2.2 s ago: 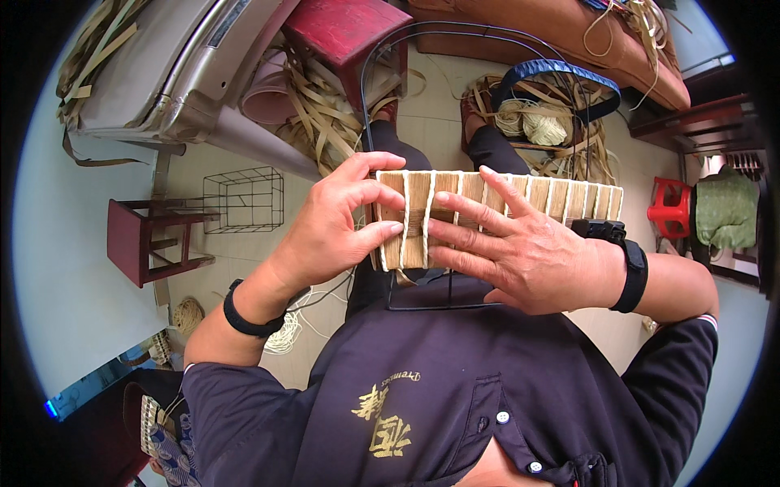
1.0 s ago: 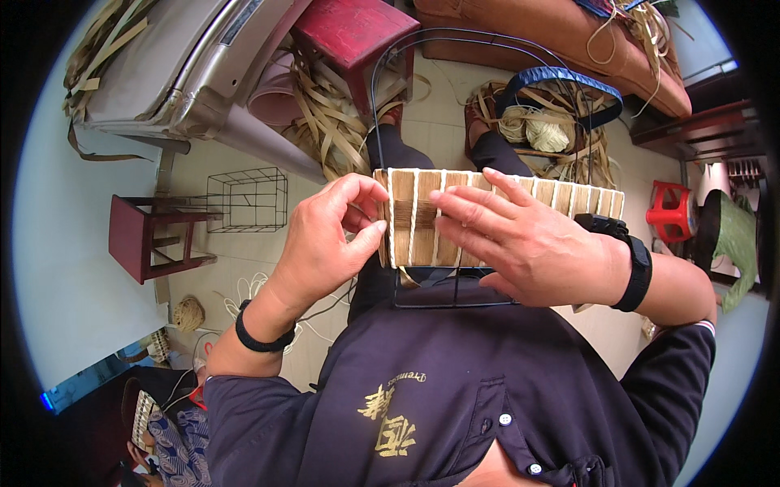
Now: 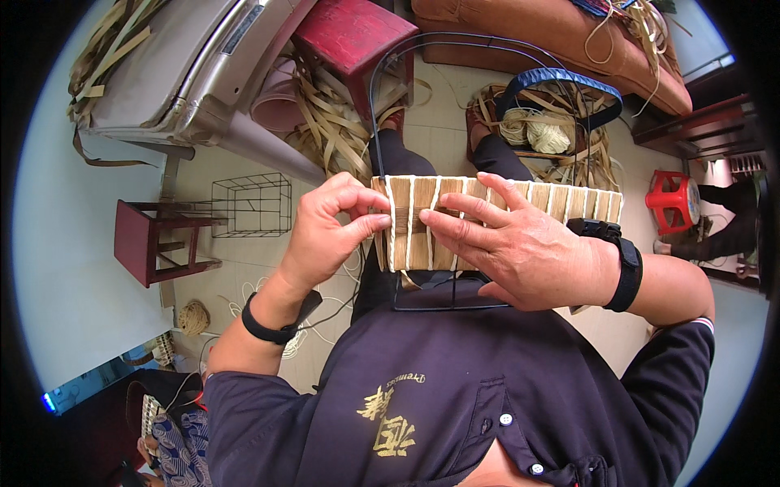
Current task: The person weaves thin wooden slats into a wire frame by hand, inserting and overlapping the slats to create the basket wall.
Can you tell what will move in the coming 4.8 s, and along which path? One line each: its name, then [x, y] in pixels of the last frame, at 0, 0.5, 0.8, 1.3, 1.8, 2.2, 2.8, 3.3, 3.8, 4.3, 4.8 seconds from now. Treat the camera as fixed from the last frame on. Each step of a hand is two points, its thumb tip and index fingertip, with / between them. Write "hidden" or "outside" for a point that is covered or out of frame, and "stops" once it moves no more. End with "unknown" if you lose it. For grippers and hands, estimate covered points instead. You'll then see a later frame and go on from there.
wire-frame basket with woven slat wall: [485, 225] [486, 227] [497, 228] [491, 230] [483, 230] [498, 233] [484, 219] [507, 227] [507, 230] [498, 232] [494, 233]
long dark brown slat strip: [417, 222] [418, 223] [502, 228] [487, 226] [461, 219] [444, 225] [512, 220] [509, 225] [498, 223] [475, 225] [463, 228]
left hand: [385, 226]/[387, 199] [382, 222]/[378, 214] [359, 222]/[354, 218] [335, 201]/[354, 196] [276, 190]/[276, 199] [247, 200]/[249, 198] [361, 213]/[336, 223] [305, 221]/[292, 227] [305, 202]/[307, 208] [320, 209]/[301, 222] [277, 203]/[256, 217]
right hand: [485, 286]/[447, 236] [486, 280]/[445, 230] [528, 200]/[497, 159] [531, 212]/[493, 179] [533, 220]/[500, 186] [526, 218]/[498, 181] [621, 266]/[624, 262] [647, 225]/[650, 213] [590, 254]/[583, 210] [580, 251]/[579, 230] [561, 246]/[572, 226]

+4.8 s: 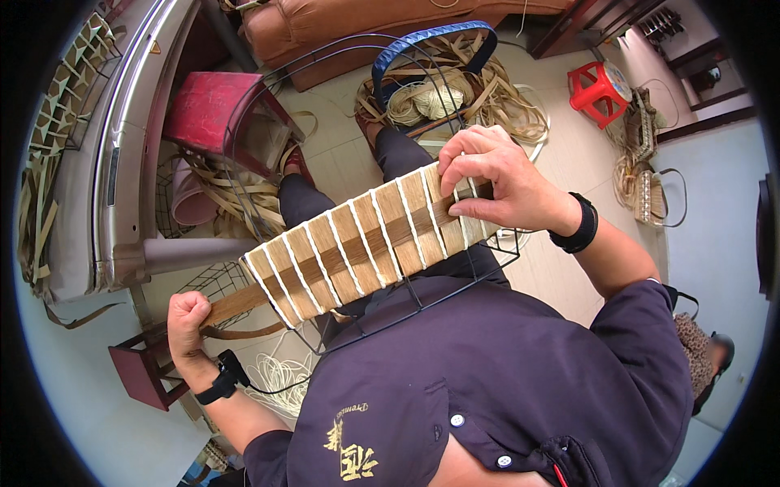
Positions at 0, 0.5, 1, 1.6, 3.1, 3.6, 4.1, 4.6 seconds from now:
wire-frame basket with woven slat wall: [375, 242] [377, 238] [385, 231] [392, 226] [354, 237] [329, 237] [386, 237] [388, 246]
long dark brown slat strip: [353, 250] [371, 240] [394, 220] [404, 217] [312, 256] [346, 215] [423, 231] [328, 258]
left hand: [208, 301]/[201, 318] [311, 293]/[297, 262] [319, 265]/[320, 240] [318, 277]/[309, 249] [277, 261]/[269, 246] [331, 211]/[286, 202] [389, 230]/[376, 188] [263, 301]/[268, 272]
right hand: [456, 216]/[455, 192] [485, 206]/[431, 175] [486, 188]/[438, 154] [513, 185]/[454, 148] [350, 199]/[373, 195] [389, 153]/[367, 143] [442, 193]/[419, 180] [454, 205]/[426, 149]

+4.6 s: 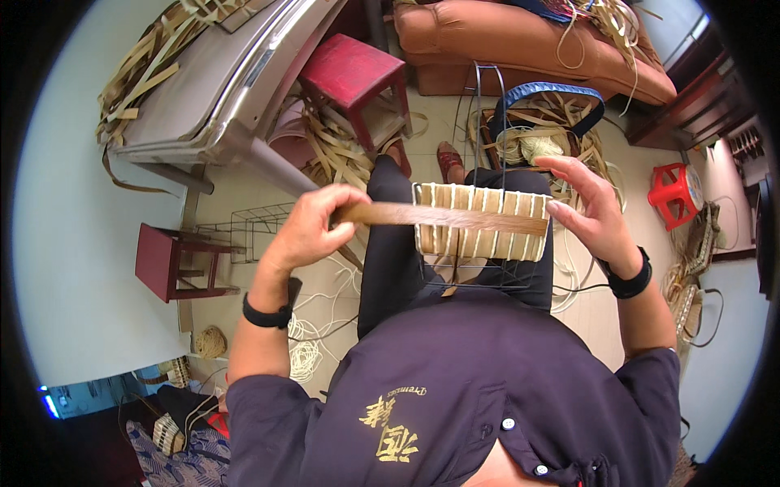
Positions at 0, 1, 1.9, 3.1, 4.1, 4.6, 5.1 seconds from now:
long dark brown slat strip: [427, 215] [662, 102] [634, 213] [611, 221] [603, 215] [612, 230] [614, 223]
left hand: [352, 227]/[370, 204] [446, 75]/[507, 33] [548, 176]/[575, 113] [503, 264]/[522, 240] [495, 246]/[498, 239] [494, 247]/[501, 240] [484, 250]/[496, 240]
right hand: [545, 207]/[538, 159] [702, 254]/[701, 173] [561, 197]/[545, 180] [539, 225]/[540, 219] [530, 223]/[533, 214] [544, 228]/[547, 221] [541, 228]/[546, 220]

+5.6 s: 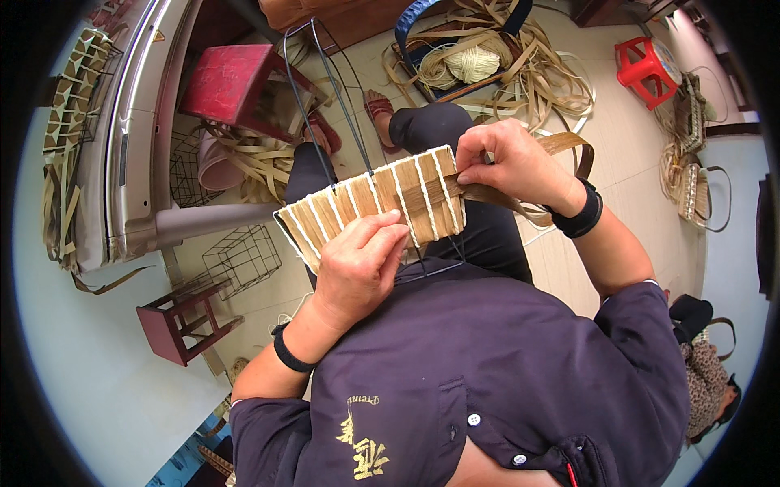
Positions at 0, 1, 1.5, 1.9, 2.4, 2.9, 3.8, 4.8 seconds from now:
long dark brown slat strip: [561, 141] [474, 185] [476, 184] [475, 185] [456, 197] [470, 190] [520, 171] [453, 197]
left hand: [402, 239]/[402, 228] [386, 230]/[380, 229] [382, 227]/[377, 225] [382, 228]/[378, 228] [358, 231]/[351, 230] [365, 241]/[361, 244] [371, 238]/[366, 241] [355, 241]/[339, 228]
right hand: [465, 176]/[468, 167] [496, 174]/[500, 169] [495, 176]/[502, 173] [489, 179]/[498, 181] [479, 187]/[483, 181] [494, 179]/[501, 176] [443, 250]/[404, 219] [475, 184]/[483, 178]

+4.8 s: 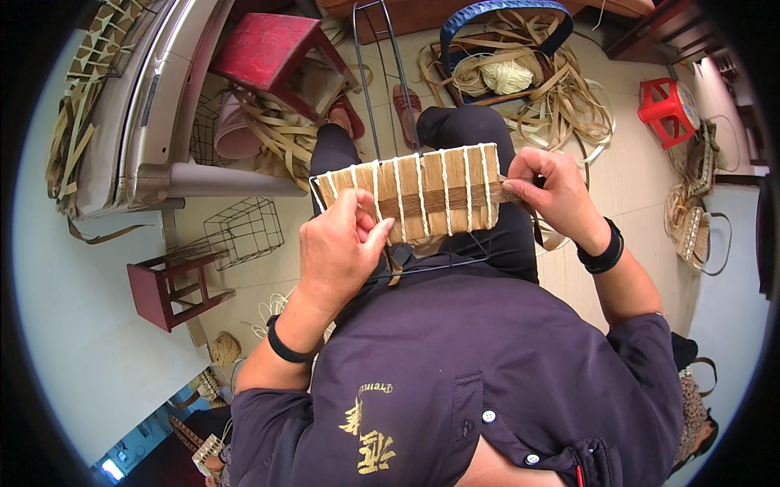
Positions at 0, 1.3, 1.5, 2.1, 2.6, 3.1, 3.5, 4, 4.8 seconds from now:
long dark brown slat strip: [487, 194] [549, 184] [544, 183] [539, 174] [531, 163] [527, 163] [527, 163] [528, 171] [522, 174]
left hand: [387, 221]/[372, 205] [383, 225]/[381, 222] [378, 221]/[379, 207] [363, 196]/[356, 195] [360, 228]/[352, 222] [362, 227]/[357, 223] [363, 228]/[360, 227] [371, 226]/[367, 224] [353, 223]/[348, 223]
right hand: [510, 185]/[518, 180] [444, 250]/[413, 210] [437, 246]/[400, 203] [443, 241]/[401, 197] [422, 246]/[379, 209] [421, 244]/[383, 217] [424, 243]/[386, 215] [415, 235]/[374, 203] [408, 230]/[362, 203]

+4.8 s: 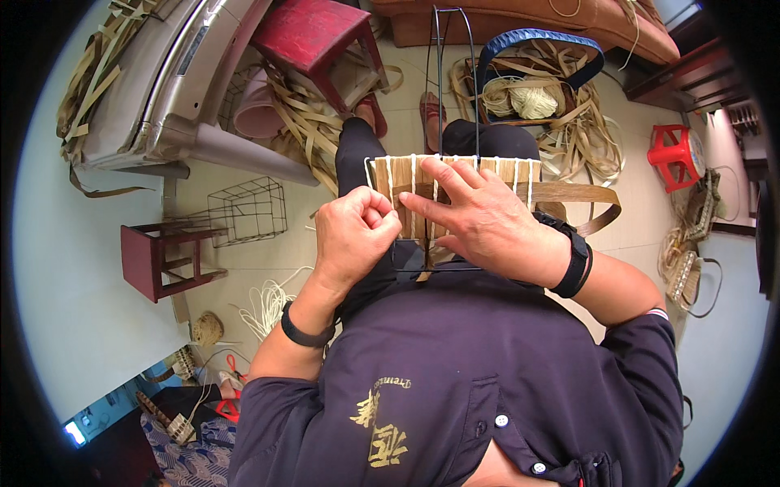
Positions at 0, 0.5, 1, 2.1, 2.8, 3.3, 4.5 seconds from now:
long dark brown slat strip: [561, 192] [559, 191] [558, 190] [516, 187] [434, 190] [437, 191] [363, 191]
left hand: [390, 214]/[385, 215] [391, 210]/[387, 206] [387, 193]/[385, 185] [262, 183]/[282, 167] [226, 197]/[236, 186] [310, 179]/[332, 180] [263, 188]/[276, 192]
right hand: [446, 229]/[410, 196] [442, 231]/[406, 197] [444, 229]/[407, 197] [628, 202]/[626, 188] [583, 211]/[585, 193] [556, 201]/[556, 188] [438, 151]/[425, 113]

